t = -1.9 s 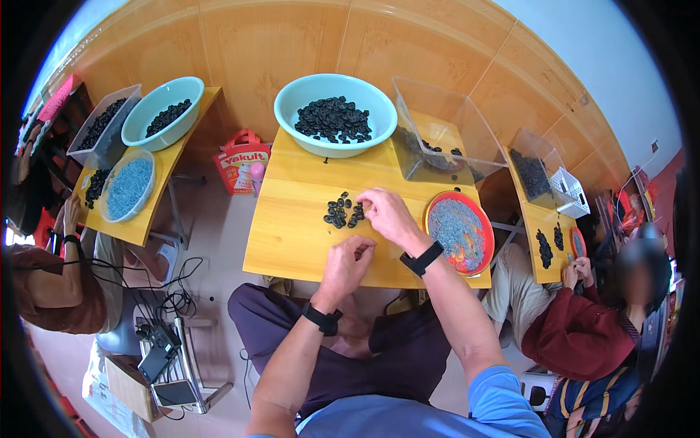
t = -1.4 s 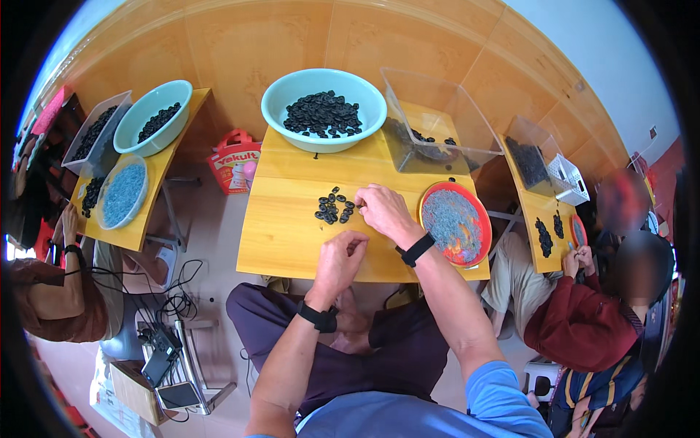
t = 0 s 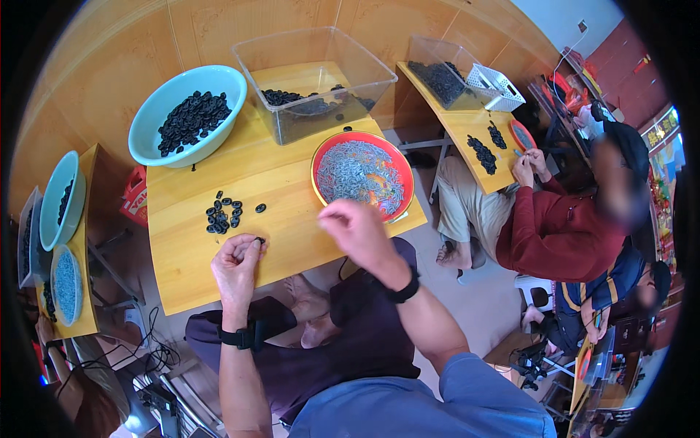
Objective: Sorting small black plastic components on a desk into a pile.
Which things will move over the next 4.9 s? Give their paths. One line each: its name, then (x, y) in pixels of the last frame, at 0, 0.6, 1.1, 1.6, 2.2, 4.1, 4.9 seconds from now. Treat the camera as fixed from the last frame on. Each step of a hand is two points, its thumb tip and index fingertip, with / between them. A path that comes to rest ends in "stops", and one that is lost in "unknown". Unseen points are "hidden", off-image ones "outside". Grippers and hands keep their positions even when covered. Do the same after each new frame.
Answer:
tiny metal spring: hidden hidden hidden (376, 190) (378, 195) (272, 237) hidden
left hand: (256, 243)/(254, 238) (259, 242)/(257, 237) (259, 241)/(258, 236) (260, 241)/(259, 236) (260, 241)/(259, 236) (266, 242)/(263, 237) (253, 232)/(250, 225)
right hand: (326, 220)/(327, 216) (379, 199)/(379, 197) (383, 199)/(381, 201) (389, 190)/(384, 188) (384, 195)/(382, 194) (277, 237)/(277, 229) (280, 213)/(277, 206)

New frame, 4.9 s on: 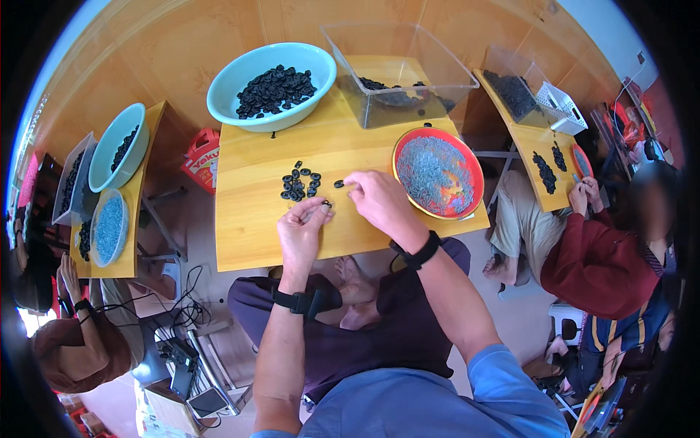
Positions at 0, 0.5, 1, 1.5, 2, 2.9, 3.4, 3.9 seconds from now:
small black plastic insert: (327, 204) (333, 205) (335, 210) (336, 211) (336, 210) (336, 212) (338, 213) hidden
black oval plastic shell: (339, 184) (344, 200) (346, 205) (349, 206) (346, 207) (341, 209) (343, 209) (344, 216)
left hand: (325, 207)/(323, 199) (328, 206)/(327, 200) (332, 211)/(333, 206) (333, 211)/(331, 207) (334, 210)/(331, 207) (334, 210)/(334, 208) (336, 210)/(334, 209) (346, 225)/(341, 210)
right hand: (355, 193)/(353, 186) (350, 201)/(353, 195) (355, 208)/(346, 199) (356, 209)/(346, 200) (352, 210)/(350, 202) stops

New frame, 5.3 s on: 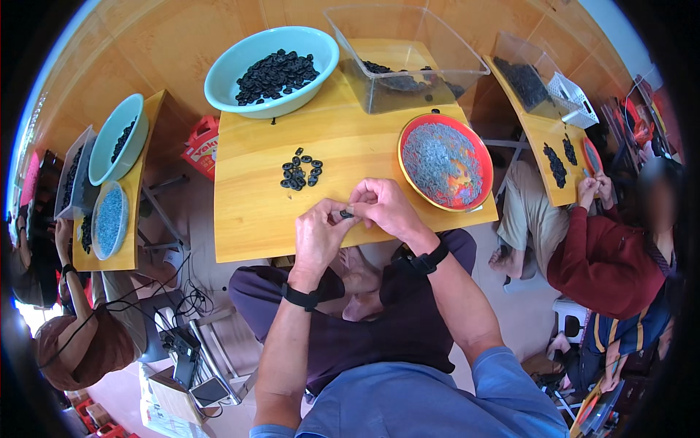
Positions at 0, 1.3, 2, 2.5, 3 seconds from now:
black oval plastic shell: (347, 214) (321, 163) hidden hidden hidden
left hand: (356, 218)/(343, 210) (304, 195)/(303, 187) (291, 188)/(292, 186) (286, 187)/(287, 182) (294, 181)/(295, 176)
right hand: (351, 209)/(354, 205) (331, 163)/(325, 156) (342, 180)/(340, 179) (345, 175)/(338, 170) (347, 171)/(345, 162)

